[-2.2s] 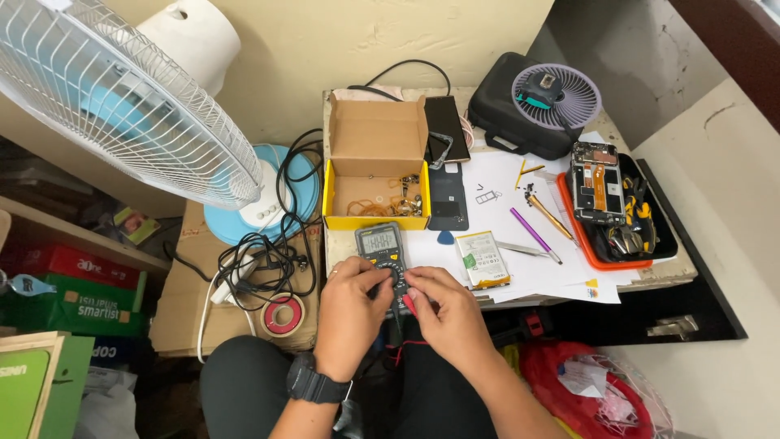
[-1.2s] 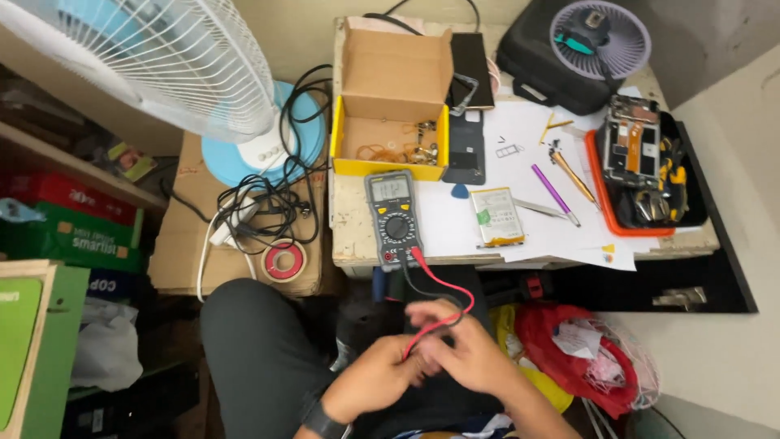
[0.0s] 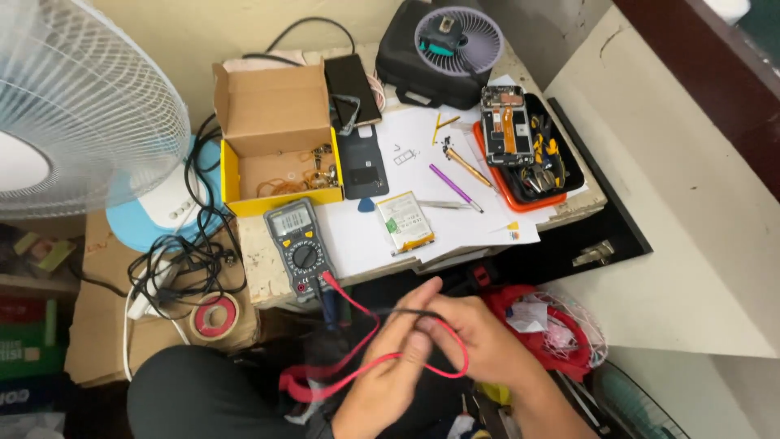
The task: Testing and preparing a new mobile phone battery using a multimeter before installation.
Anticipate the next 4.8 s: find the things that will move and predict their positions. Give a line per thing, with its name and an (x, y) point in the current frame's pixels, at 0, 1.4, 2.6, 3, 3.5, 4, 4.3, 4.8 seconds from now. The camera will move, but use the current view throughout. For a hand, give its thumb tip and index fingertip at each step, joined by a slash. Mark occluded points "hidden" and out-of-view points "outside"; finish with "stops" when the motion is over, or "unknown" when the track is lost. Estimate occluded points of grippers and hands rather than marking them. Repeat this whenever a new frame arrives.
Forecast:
red multimeter probe with lead: (420, 354) (425, 325) (383, 301) (390, 291) (396, 287) (385, 262) (382, 272) (382, 261)
black multimeter probe with lead: (420, 315) (445, 294) (477, 305) (491, 289) (489, 253) (477, 229) (473, 229) (467, 229)
left hand: (416, 337)/(436, 299) (428, 310)/(432, 281) (397, 300)/(399, 294) (401, 291)/(405, 280) (412, 269)/(415, 258) (399, 243)/(404, 244) (403, 250)/(404, 251) (399, 246)/(401, 243)
right hand: (417, 326)/(406, 325) (443, 308)/(437, 288) (456, 296)/(452, 281) (474, 281)/(472, 261) (461, 250)/(456, 242) (452, 235)/(449, 229) (449, 234)/(446, 231) (442, 234)/(438, 234)

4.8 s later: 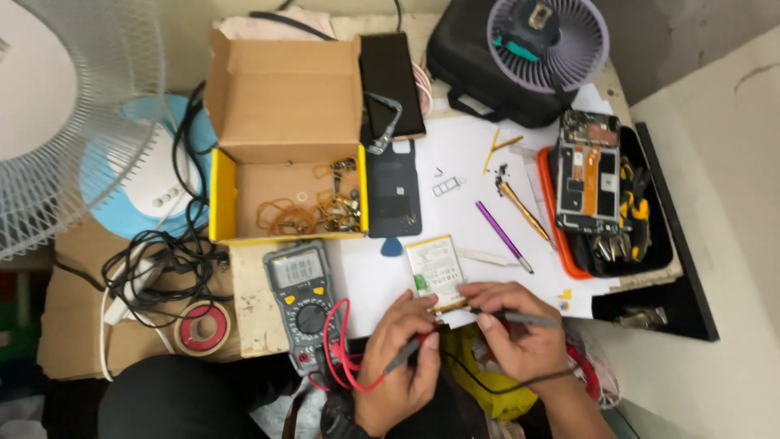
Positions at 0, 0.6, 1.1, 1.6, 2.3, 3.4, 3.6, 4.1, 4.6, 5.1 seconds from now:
red multimeter probe with lead: (406, 351) (412, 351) (422, 352) stops

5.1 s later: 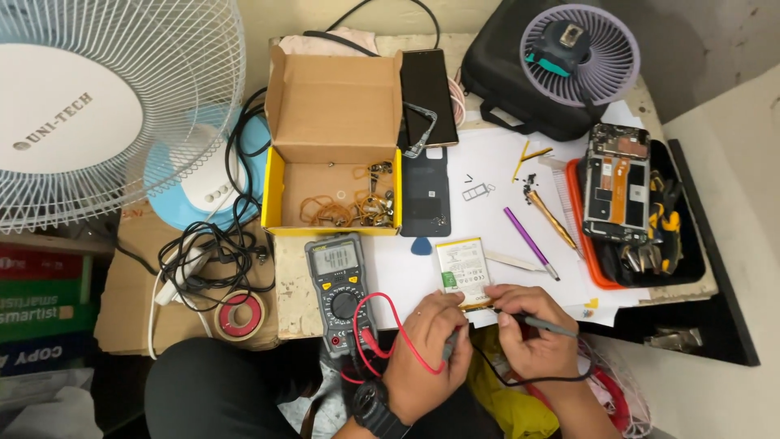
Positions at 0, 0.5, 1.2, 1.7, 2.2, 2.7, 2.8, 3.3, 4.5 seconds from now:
red multimeter probe with lead: (451, 343) (450, 344) (449, 345) (448, 345) (447, 345) (448, 344) (449, 344) (449, 343) (420, 394)
black multimeter probe with lead: (537, 323) (536, 324) (538, 325) (540, 321) (539, 321) (537, 323) (537, 324) (536, 324) (522, 395)
left hand: (463, 327)/(464, 320) (464, 327)/(465, 321) (466, 324)/(467, 319) (464, 325)/(467, 321) (465, 324)/(468, 322) (465, 326)/(468, 322) (466, 327)/(468, 321) (466, 327)/(467, 321) (431, 425)/(457, 420)
right hand: (505, 310)/(502, 311) (505, 311)/(501, 309) (506, 311)/(502, 309) (509, 310)/(505, 308) (508, 310)/(504, 308) (507, 311)/(503, 307) (505, 311)/(502, 307) (504, 312)/(502, 310) (495, 401)/(491, 374)

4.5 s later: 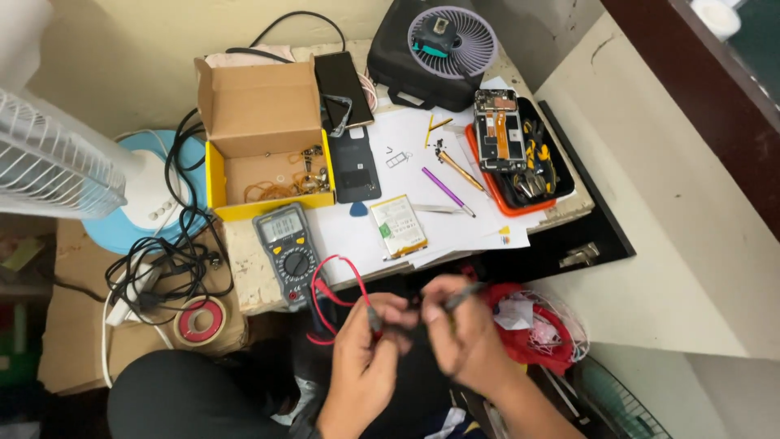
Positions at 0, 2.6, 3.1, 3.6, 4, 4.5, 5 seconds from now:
red multimeter probe with lead: (374, 320) (332, 307) stops
left hand: (386, 338)/(405, 325) (397, 367)/(392, 357) (400, 361)/(394, 354) (400, 364)/(394, 355) (395, 361)/(392, 350) (398, 306)/(398, 290) (384, 237)/(361, 216)

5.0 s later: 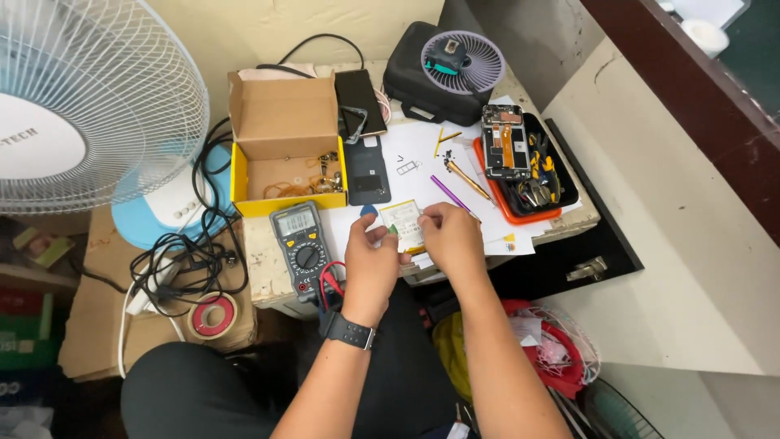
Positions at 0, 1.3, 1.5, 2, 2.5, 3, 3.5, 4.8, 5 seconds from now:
white phone battery with yellow edges: (403, 227) (411, 221) (406, 252) (373, 373) (365, 381) (364, 383) (367, 374) (365, 364) (368, 361)
left hand: (392, 237)/(371, 218) (378, 223)/(387, 229) (368, 266)/(375, 283) (329, 388)/(319, 343) (352, 387)/(347, 375) (362, 378)/(351, 377) (365, 367)/(356, 364) (366, 381)/(352, 383) (362, 386)/(355, 387)
right hand: (425, 221)/(424, 216) (483, 212)/(446, 206) (467, 261)/(440, 233) (391, 365)/(366, 315) (365, 379)/(377, 316) (373, 365)/(372, 350) (375, 360)/(368, 348) (379, 347)/(383, 341) (387, 341)/(384, 337)

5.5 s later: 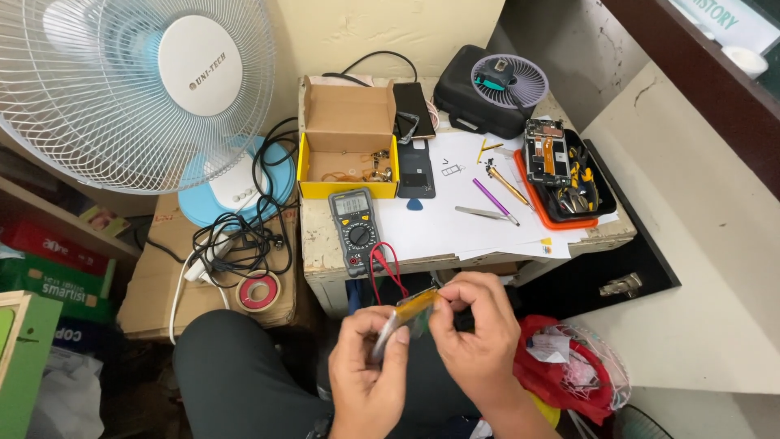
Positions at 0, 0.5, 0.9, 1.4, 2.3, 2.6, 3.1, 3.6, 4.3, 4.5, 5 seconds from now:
white phone battery with yellow edges: (406, 322) (403, 327) (404, 329) (395, 337) (392, 340) (393, 341) (390, 340) (391, 341) (431, 279) (451, 243) (452, 236)
metal tweezers: (481, 213) (481, 213) (481, 213) (481, 213) (481, 213) (481, 213) (481, 213) (481, 213) (481, 213) (478, 211) (500, 204)
left hand: (402, 332)/(394, 330) (394, 323)/(384, 324) (401, 326)/(393, 327) (384, 312)/(394, 305) (388, 310)/(396, 307) (389, 310)/(397, 308) (390, 312)/(398, 306) (390, 310)/(399, 305) (449, 263)/(440, 250) (459, 226)/(464, 216) (472, 219)/(474, 220)
right hand: (443, 296)/(442, 296) (443, 302)/(442, 292) (421, 305)/(423, 293) (404, 324)/(397, 307) (404, 325)/(396, 311) (404, 326)/(398, 312) (407, 327)/(399, 312) (406, 325)/(400, 312) (494, 225)/(488, 220) (481, 217)/(474, 208) (514, 209)/(510, 203)

